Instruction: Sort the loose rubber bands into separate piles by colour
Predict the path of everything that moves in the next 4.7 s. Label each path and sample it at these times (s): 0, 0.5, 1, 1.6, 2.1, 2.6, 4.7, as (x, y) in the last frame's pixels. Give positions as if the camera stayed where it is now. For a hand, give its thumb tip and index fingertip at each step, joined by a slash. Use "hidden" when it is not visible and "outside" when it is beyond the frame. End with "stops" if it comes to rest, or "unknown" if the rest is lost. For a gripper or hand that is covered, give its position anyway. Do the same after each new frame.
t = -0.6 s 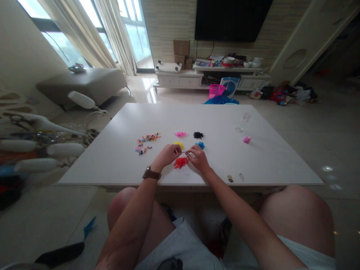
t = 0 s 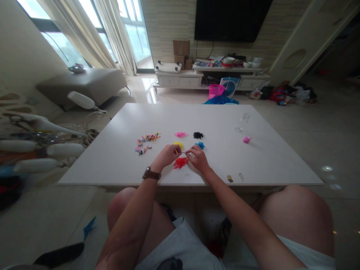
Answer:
black rubber band: (183, 152) (184, 152) (184, 152) (183, 153) (183, 153) (184, 153) (204, 137)
left hand: (178, 154)/(181, 155) (179, 154)/(181, 155) (179, 154)/(181, 156) (179, 155)/(181, 156) (179, 155)/(181, 156) (178, 155)/(181, 156) (145, 153)/(145, 151)
right hand: (186, 154)/(185, 155) (186, 153)/(186, 155) (186, 153)/(186, 155) (186, 154)/(185, 155) (186, 154)/(185, 156) (186, 154)/(185, 156) (208, 139)/(208, 140)

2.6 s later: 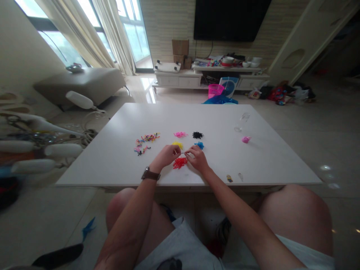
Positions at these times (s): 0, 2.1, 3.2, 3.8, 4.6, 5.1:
black rubber band: (183, 153) (203, 137) stops
left hand: (178, 155)/(180, 156) (144, 153)/(144, 151) (146, 152)/(146, 150) (143, 152)/(143, 150) (144, 151)/(144, 148) (148, 151)/(149, 150)
right hand: (185, 154)/(185, 156) (207, 139)/(207, 140) stops

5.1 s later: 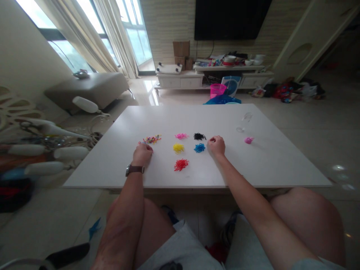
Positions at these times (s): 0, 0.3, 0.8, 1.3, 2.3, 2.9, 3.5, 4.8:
pink rubber band: (151, 150) (152, 150) (157, 149) (176, 149) (185, 151) (189, 147) (183, 135) hidden
left hand: (150, 153)/(152, 151) (151, 152)/(153, 152) (157, 149)/(157, 151) (175, 150)/(176, 151) (181, 153)/(183, 151) (179, 151)/(181, 152) (181, 144)/(180, 144) (144, 146)/(143, 145)
right hand: (211, 141)/(210, 142) (210, 141)/(210, 143) (210, 141)/(210, 143) (191, 149)/(190, 149) (187, 153)/(185, 154) (190, 148)/(188, 148) (184, 136)/(184, 136) (206, 138)/(207, 140)

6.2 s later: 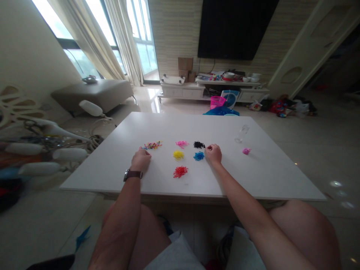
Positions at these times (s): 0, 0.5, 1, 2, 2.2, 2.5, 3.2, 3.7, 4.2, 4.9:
red rubber band: hidden hidden hidden hidden hidden (153, 158) (160, 154) (173, 152) (176, 151) (187, 158)
right hand: (208, 149)/(207, 151) (208, 149)/(208, 151) (208, 149)/(208, 151) (208, 149)/(208, 151) (208, 150)/(208, 151) (208, 150)/(208, 151) (208, 150)/(208, 151) (208, 150)/(208, 151) (208, 149)/(208, 151) (188, 160)/(188, 160)

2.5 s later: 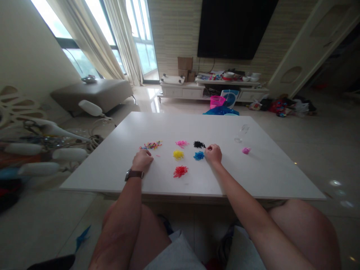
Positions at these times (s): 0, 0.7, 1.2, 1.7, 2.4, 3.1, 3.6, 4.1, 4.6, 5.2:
red rubber band: (152, 158) (160, 153) (173, 152) (176, 151) (187, 157) (190, 159) (190, 159) (188, 158) (190, 161) (190, 163)
left hand: (151, 161)/(150, 157) (159, 155)/(159, 153) (173, 153)/(173, 152) (176, 151)/(176, 151) (187, 159)/(187, 158) (187, 161)/(188, 162) (188, 161)/(188, 162) (183, 159)/(184, 161) (180, 163)/(182, 165) (180, 169)/(182, 171)
right hand: (208, 149)/(208, 151) (208, 149)/(208, 151) (208, 149)/(208, 151) (208, 149)/(208, 151) (188, 160)/(188, 160) (192, 160)/(190, 160) (192, 159)/(190, 160) (193, 158)/(192, 161) stops

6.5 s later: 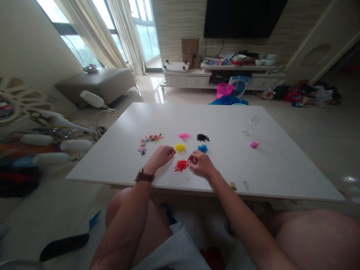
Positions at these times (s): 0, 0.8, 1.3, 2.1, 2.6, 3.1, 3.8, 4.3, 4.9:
black rubber band: hidden hidden hidden (140, 149) (164, 149) (175, 149) (197, 137) hidden hidden
black rubber band: hidden hidden hidden hidden hidden hidden (175, 147) (179, 147) (203, 138)
left hand: (173, 154)/(176, 155) (146, 141)/(145, 141) (143, 155)/(142, 156) (144, 151)/(140, 151) (166, 150)/(163, 147) (177, 152)/(175, 151) (178, 147)/(173, 148) (182, 147)/(178, 148) (153, 139)/(151, 139)
right hand: (192, 163)/(190, 162) (187, 155)/(186, 156) (187, 146)/(184, 146) (184, 148)/(181, 148) (179, 150)/(178, 151) (178, 151)/(177, 153) (197, 136)/(197, 136) (181, 149)/(179, 150) (205, 137)/(203, 137)

